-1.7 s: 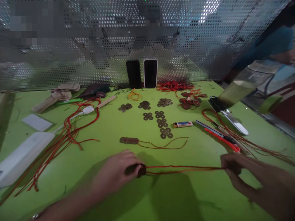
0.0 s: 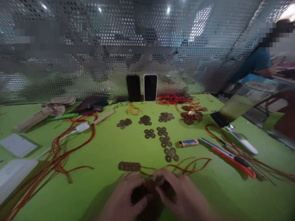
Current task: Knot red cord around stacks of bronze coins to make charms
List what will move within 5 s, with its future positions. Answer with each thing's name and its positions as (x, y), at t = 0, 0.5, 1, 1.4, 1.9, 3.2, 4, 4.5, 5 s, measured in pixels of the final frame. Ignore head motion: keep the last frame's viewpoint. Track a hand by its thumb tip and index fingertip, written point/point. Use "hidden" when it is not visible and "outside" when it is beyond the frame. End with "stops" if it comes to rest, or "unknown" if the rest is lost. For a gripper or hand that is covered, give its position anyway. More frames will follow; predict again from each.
flower-shaped coin charm with red cord: (151, 195) (150, 193) (152, 196) (153, 204) (154, 200) (155, 183) (161, 200) (142, 201) (145, 197)
right hand: (160, 189)/(154, 185) (157, 205)/(149, 189) (159, 203)/(150, 192) (162, 195)/(152, 193) (158, 194)/(154, 186) (174, 167)/(171, 162) (190, 187)/(183, 190) (210, 195)/(206, 195) unknown

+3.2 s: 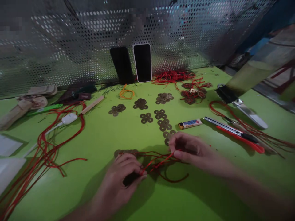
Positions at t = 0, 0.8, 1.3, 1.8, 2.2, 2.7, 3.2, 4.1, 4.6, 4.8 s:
flower-shaped coin charm with red cord: (152, 170) (160, 184) (139, 189) (142, 184) (148, 185) (144, 180) (141, 180) (144, 182) stops
left hand: (145, 173)/(143, 177) (143, 182)/(140, 191) (126, 185)/(122, 196) (129, 181)/(127, 185) (145, 177)/(148, 183) (143, 189)/(141, 181) (139, 185)/(142, 178) (137, 187)/(143, 177) (143, 188)/(143, 178) (143, 189)/(143, 177)
right hand: (173, 152)/(170, 147) (190, 168)/(183, 172) (214, 177)/(207, 175) unknown

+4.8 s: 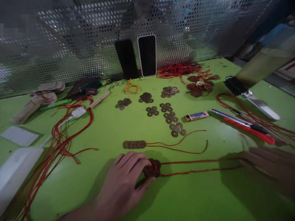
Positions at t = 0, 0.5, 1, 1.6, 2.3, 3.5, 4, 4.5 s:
flower-shaped coin charm with red cord: (153, 168) (151, 168) (153, 167) (154, 167) (154, 167) (152, 168) (142, 167) (146, 165)
left hand: (151, 175)/(151, 165) (144, 173)/(151, 160) (143, 173)/(151, 160) (148, 171)/(155, 167) (147, 166)/(155, 166) (150, 167)/(155, 168) (135, 168)/(142, 172) (134, 166)/(144, 165)

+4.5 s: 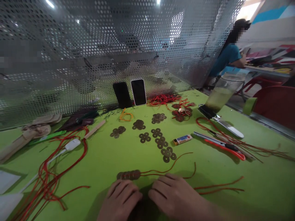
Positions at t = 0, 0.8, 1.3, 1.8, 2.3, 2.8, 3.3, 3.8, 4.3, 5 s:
flower-shaped coin charm with red cord: (143, 200) (140, 208) (144, 205) (143, 203) (149, 203) (148, 201) (149, 200) (149, 199) (147, 198) (154, 197)
left hand: (130, 203)/(140, 200) (143, 205)/(147, 201) (142, 203)/(146, 201) (139, 203)/(145, 204) (141, 207)/(147, 202) (147, 211)/(147, 189) (145, 204)/(148, 193) (145, 202)/(146, 188) outside/(149, 210) (146, 200)/(151, 196)
right hand: (152, 194)/(155, 197) (218, 173)/(215, 173) (157, 202)/(152, 198) (155, 197)/(152, 199) (158, 205)/(157, 202) (161, 204)/(155, 193) (159, 201)/(155, 197) (159, 201)/(157, 200) (159, 196)/(155, 193) (165, 194)/(157, 191)

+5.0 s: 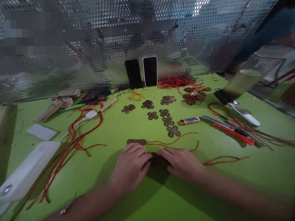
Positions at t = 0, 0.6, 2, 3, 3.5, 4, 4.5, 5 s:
flower-shaped coin charm with red cord: (155, 159) (155, 157) (152, 159) (146, 160) (146, 160) (148, 159) (149, 160) (150, 157)
left hand: (149, 159)/(153, 158) (150, 158)/(153, 159) (153, 160)/(152, 161) (146, 152)/(149, 152) (146, 153)/(148, 153) (145, 157)/(147, 156) stops
right hand: (164, 159)/(158, 156) (168, 155)/(162, 154) (162, 150)/(156, 151) (154, 156)/(148, 157) (151, 158)/(148, 157) (156, 157)/(148, 152) (155, 158)/(150, 157) (153, 157)/(153, 156)

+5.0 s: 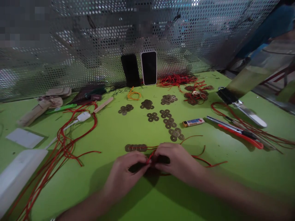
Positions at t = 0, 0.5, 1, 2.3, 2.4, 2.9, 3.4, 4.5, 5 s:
flower-shaped coin charm with red cord: (152, 166) (152, 169) (156, 167) (149, 172) (151, 173) (151, 173) (150, 172) stops
left hand: (148, 165)/(151, 166) (146, 165)/(152, 165) (151, 164)/(153, 165) (142, 169)/(146, 167) (147, 170)/(151, 169) (147, 175)/(153, 172) (144, 175)/(143, 180) (155, 182)/(156, 179) (153, 179)/(154, 179)
right hand: (154, 165)/(155, 164) (174, 156)/(174, 158) unknown

